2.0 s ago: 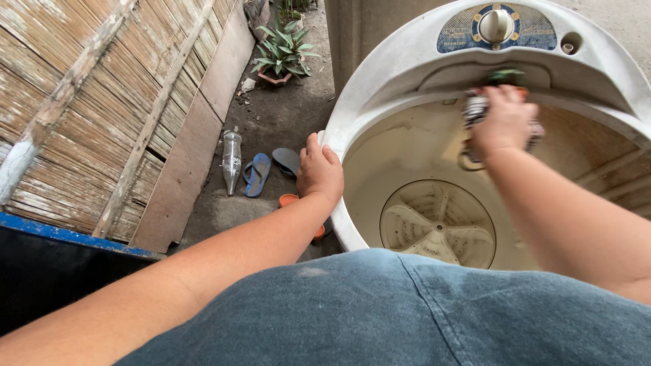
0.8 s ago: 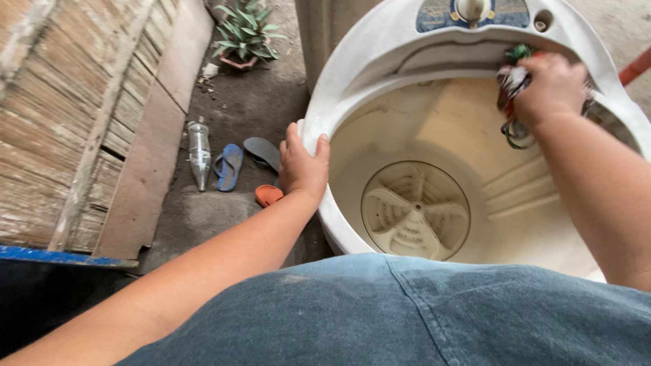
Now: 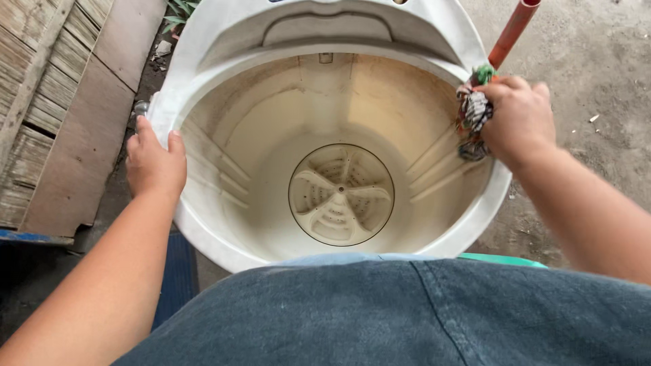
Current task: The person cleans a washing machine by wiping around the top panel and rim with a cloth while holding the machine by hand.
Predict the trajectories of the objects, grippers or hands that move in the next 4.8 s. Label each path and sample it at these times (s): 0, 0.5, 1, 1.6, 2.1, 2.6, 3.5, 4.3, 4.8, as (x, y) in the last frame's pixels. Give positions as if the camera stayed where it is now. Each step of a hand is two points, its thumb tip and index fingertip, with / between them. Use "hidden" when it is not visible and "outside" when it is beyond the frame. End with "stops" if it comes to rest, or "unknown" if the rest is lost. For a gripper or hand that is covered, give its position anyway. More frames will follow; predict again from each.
multicolored patterned cloth: (475, 110) (489, 118) (487, 102) (486, 105) (497, 122) (452, 54) (382, 31) (462, 40) (459, 45)
left hand: (177, 136)/(140, 118) (216, 181)/(196, 139) (218, 182)/(200, 141) (218, 182)/(199, 141) (221, 180)/(203, 141) (235, 181)/(209, 138) (228, 183)/(205, 139) (225, 180)/(205, 137) (221, 173)/(206, 136)
right hand: (485, 114)/(472, 91) (500, 120)/(489, 98) (497, 94)/(495, 73) (490, 98)/(492, 80) (503, 116)/(505, 98) (442, 69)/(468, 33) (396, 32)/(385, 5) (459, 21)/(465, 17) (465, 59)/(469, 27)

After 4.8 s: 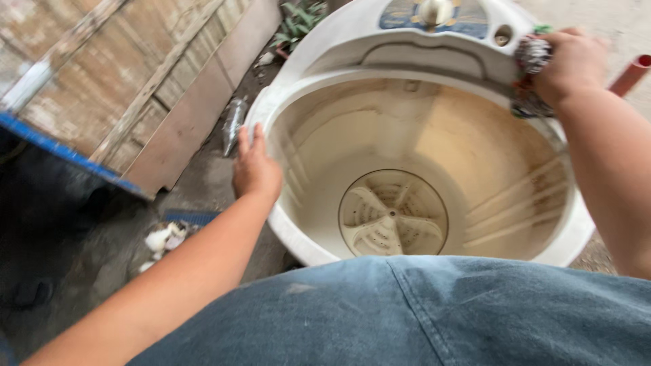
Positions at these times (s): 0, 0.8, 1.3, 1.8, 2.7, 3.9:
multicolored patterned cloth: (532, 66) (555, 114) (525, 79) (535, 83) (553, 142) (557, 81)
right hand: (535, 82)/(547, 48) (558, 118)/(566, 94) (533, 79)/(537, 57) (533, 85)/(553, 63) (562, 141)/(566, 120) (557, 83)/(581, 63)

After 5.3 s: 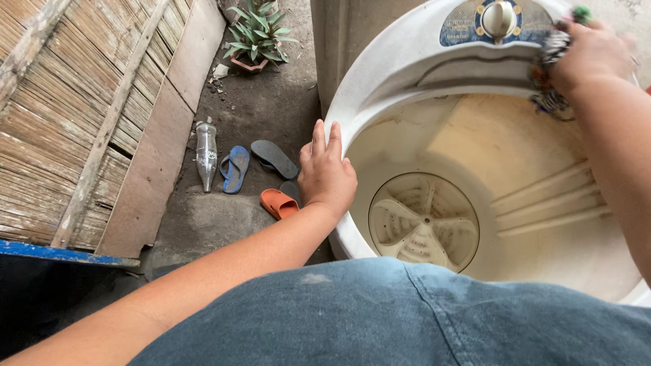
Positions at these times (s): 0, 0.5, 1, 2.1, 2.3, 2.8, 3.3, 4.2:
multicolored patterned cloth: (553, 61) (547, 75) (522, 82) (411, 86) (464, 51) (460, 47) (454, 44) (446, 39)
right hand: (539, 68)/(549, 32) (560, 58)/(573, 52) (537, 66)/(539, 46) (420, 101)/(408, 55) (458, 55)/(472, 16) (456, 58)/(466, 20) (459, 49)/(459, 12) (448, 43)/(459, 24)

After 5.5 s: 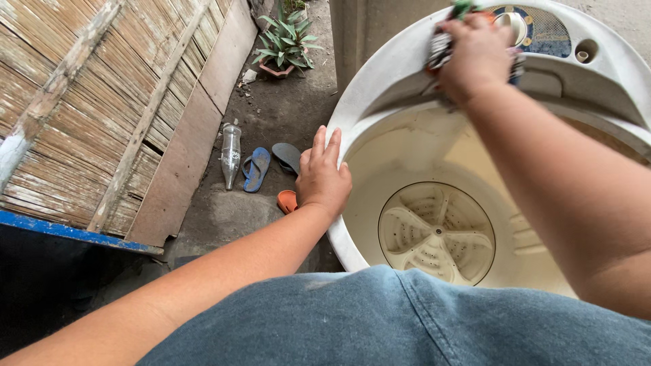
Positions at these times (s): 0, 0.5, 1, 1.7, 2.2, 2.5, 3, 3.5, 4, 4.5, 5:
multicolored patterned cloth: (448, 51) (459, 60) (462, 64) (444, 92) (411, 111) (373, 131) (378, 131) (451, 121) (435, 116) (484, 118) (506, 112)
left hand: (343, 168)/(337, 131) (342, 167)/(335, 131) (342, 167)/(335, 131) (338, 165)/(331, 129) (343, 167)/(332, 126) (343, 160)/(337, 116) (347, 142)/(335, 110) (347, 150)/(343, 119) (348, 155)/(346, 122) (338, 161)/(343, 118) (340, 160)/(345, 117)
right hand: (450, 70)/(445, 28) (462, 75)/(466, 29) (464, 77)/(465, 39) (434, 129)/(442, 68) (410, 135)/(405, 98) (380, 152)/(368, 119) (387, 154)/(370, 123) (450, 155)/(453, 114) (439, 136)/(463, 92) (478, 136)/(487, 101) (494, 140)/(507, 104)

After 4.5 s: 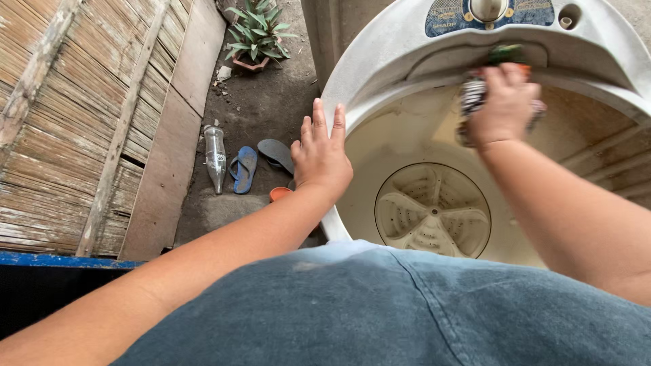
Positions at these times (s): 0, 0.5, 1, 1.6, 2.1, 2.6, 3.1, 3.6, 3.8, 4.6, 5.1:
multicolored patterned cloth: (485, 91) (508, 83) (493, 85) (423, 95) (420, 98) (549, 72) (398, 98) (412, 94) (412, 98) (499, 82) (461, 88)
right hand: (480, 112)/(487, 73) (497, 115)/(509, 75) (493, 122)/(488, 74) (438, 132)/(421, 88) (428, 133)/(416, 88) (536, 86)/(571, 48) (405, 125)/(391, 72) (412, 121)/(409, 77) (423, 122)/(408, 87) (494, 114)/(500, 65) (456, 112)/(458, 74)

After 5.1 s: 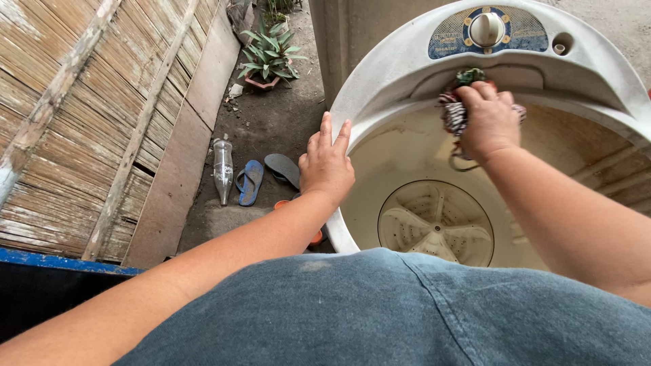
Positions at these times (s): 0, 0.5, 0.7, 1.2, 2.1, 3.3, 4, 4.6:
multicolored patterned cloth: (460, 108) (502, 108) (488, 106) (479, 111) (404, 122) (383, 79) (383, 72) (429, 61)
left hand: (345, 161)/(348, 122) (346, 160)/(349, 120) (347, 160)/(350, 120) (347, 159)/(351, 120) (349, 161)/(352, 122) (346, 163)/(348, 124) (346, 161)/(348, 123) (331, 167)/(334, 128)
right hand: (455, 130)/(457, 95) (501, 119)/(511, 90) (489, 122)/(494, 89) (476, 132)/(483, 93) (417, 146)/(405, 105) (401, 103)/(388, 68) (391, 85)/(377, 60) (433, 71)/(430, 41)

